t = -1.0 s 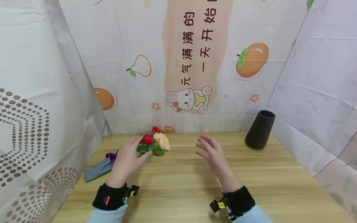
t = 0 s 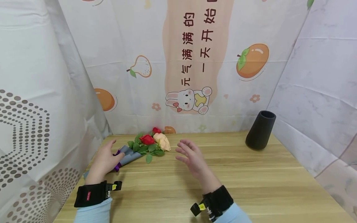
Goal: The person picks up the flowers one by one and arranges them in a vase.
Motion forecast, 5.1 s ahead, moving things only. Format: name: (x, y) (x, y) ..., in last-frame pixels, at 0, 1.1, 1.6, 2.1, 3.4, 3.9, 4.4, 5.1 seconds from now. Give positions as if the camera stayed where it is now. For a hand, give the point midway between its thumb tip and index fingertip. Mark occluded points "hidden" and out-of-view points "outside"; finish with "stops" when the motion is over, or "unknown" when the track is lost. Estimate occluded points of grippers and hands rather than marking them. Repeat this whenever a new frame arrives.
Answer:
rose bouquet in grey-blue wrapping: (128, 155) (127, 156) (127, 156) (129, 157) (144, 163) (155, 166) (163, 168) (174, 170)
purple ribbon: (118, 162) (114, 159) (114, 160) (117, 162) (135, 167) (149, 170) (158, 172) (173, 176)
left hand: (121, 147) (112, 160) (111, 162) (113, 164) (136, 173) (149, 176) (158, 178) (171, 183)
right hand: (183, 143) (163, 151) (158, 154) (161, 153) (179, 152) (187, 153) (192, 153) (199, 157)

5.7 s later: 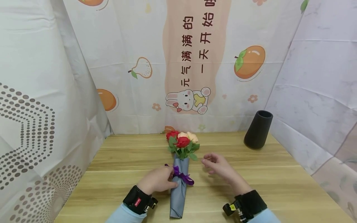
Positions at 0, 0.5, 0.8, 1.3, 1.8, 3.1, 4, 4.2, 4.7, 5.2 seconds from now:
rose bouquet in grey-blue wrapping: (181, 170) (186, 172) stops
purple ribbon: (181, 175) (187, 177) (190, 178) (188, 177) stops
left hand: (178, 184) (185, 187) (187, 187) (178, 176) (171, 165) (187, 171) (188, 175) stops
right hand: (206, 160) (209, 165) (212, 165) (218, 156) (214, 156) (195, 179) (194, 179) (193, 178) stops

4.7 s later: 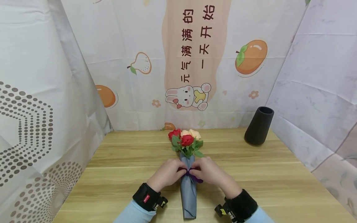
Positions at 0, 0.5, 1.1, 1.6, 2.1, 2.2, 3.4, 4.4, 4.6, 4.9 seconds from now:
left hand: (191, 173) (189, 171) (186, 171) (184, 172) (181, 172) (181, 172) (177, 172) (176, 172) stops
right hand: (194, 175) (195, 173) (197, 173) (198, 173) (199, 172) (200, 172) (203, 170) (207, 170) stops

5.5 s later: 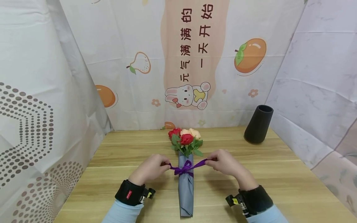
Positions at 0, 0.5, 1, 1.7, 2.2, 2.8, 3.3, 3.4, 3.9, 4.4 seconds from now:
left hand: (173, 170) (171, 168) (170, 166) (167, 164) (165, 162) (161, 161) (159, 160) (158, 160) (156, 159) (154, 159)
right hand: (210, 166) (211, 165) (212, 164) (214, 162) (215, 160) (218, 159) (220, 158) (220, 158) (222, 157) (224, 156)

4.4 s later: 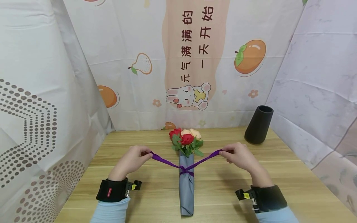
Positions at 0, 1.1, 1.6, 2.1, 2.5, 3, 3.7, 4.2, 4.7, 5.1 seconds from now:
left hand: (154, 158) (145, 161) (143, 165) (143, 167) (145, 163) (145, 153) (155, 149) (167, 156) (175, 166) (180, 174)
right hand: (224, 156) (233, 158) (239, 172) (242, 174) (243, 169) (244, 149) (236, 142) (221, 148) (207, 158) (199, 166)

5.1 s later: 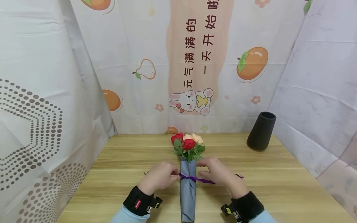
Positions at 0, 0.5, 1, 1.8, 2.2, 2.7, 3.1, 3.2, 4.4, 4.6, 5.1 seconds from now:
left hand: (181, 179) (186, 185) (186, 183) (188, 182) (188, 182) (185, 180) (183, 179) (184, 179) (183, 178) (187, 177) (187, 177)
right hand: (200, 171) (197, 180) (195, 182) (196, 183) (196, 183) (197, 181) (198, 180) (197, 180) (200, 177) (198, 177) (197, 175)

